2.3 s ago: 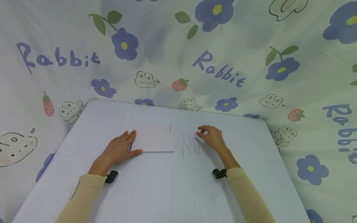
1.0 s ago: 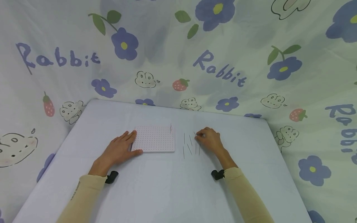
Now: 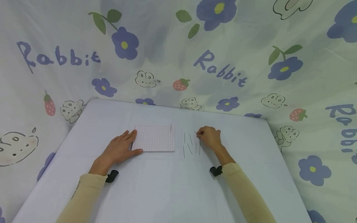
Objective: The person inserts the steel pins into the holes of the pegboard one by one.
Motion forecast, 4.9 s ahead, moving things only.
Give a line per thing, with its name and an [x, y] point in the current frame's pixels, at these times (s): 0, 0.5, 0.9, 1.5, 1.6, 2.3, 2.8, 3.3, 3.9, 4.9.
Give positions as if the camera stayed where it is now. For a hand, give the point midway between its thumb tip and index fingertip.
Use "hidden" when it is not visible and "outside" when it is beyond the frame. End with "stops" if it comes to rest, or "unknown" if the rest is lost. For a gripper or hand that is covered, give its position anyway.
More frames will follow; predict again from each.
thin steel pin: [196, 133] [196, 134] [196, 134] [195, 133] [194, 132] [188, 125] [182, 124] [178, 127] [175, 126] [173, 126]
right hand: [192, 136] [193, 136] [193, 137] [192, 137] [191, 136] [183, 130] [178, 127] [173, 128] [171, 125] [168, 124]

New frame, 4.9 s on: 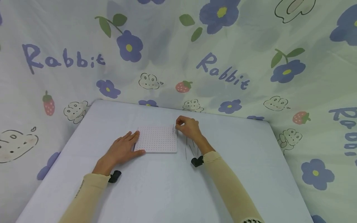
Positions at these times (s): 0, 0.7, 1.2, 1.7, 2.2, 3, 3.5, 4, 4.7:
right hand: [170, 125] [170, 125] [175, 122] [186, 128] [193, 143] [196, 150] stops

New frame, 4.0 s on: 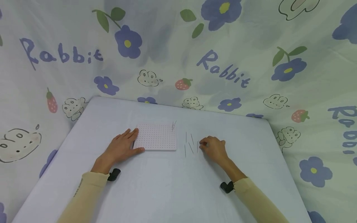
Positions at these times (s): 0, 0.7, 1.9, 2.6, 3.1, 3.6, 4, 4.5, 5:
thin steel pin: [200, 144] [201, 144] [199, 144] [196, 123] [188, 116] [181, 119] [177, 122] [175, 124] [174, 126]
right hand: [194, 146] [196, 146] [196, 147] [191, 125] [183, 118] [176, 119] [173, 121] [171, 123] [169, 126]

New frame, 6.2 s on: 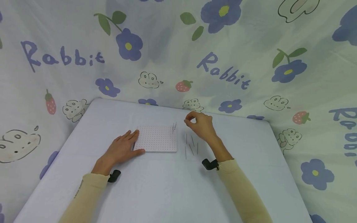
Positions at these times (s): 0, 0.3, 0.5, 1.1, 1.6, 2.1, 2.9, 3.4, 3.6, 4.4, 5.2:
thin steel pin: [197, 149] [197, 149] [197, 149] [197, 149] [198, 147] [198, 146] [198, 145] [198, 145] [198, 146] [198, 145] [197, 139]
right hand: [179, 121] [187, 126] [190, 131] [192, 143] [192, 148] [192, 147] [193, 147] [193, 146] [194, 147] [194, 148] [193, 141]

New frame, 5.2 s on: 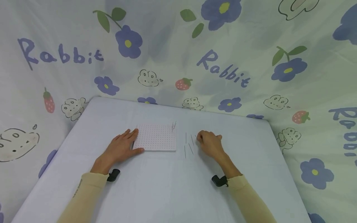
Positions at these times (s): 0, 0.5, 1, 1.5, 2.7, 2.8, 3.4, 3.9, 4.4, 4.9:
thin steel pin: [196, 138] [190, 127] [182, 124] [178, 124] [175, 127] stops
right hand: [192, 140] [185, 130] [178, 125] [173, 123] [169, 128] [169, 128] [170, 128] [176, 125] [184, 133] [186, 141]

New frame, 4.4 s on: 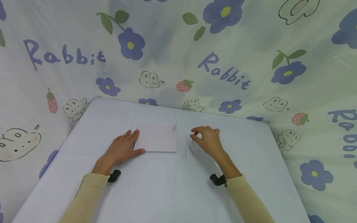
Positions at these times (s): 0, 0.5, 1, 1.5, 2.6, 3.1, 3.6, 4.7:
thin steel pin: [193, 141] [193, 141] [194, 140] [193, 138] [193, 140] [193, 139] [193, 132] [185, 124]
right hand: [185, 134] [187, 142] [187, 142] [189, 143] [191, 144] [191, 144] [190, 138] [180, 127]

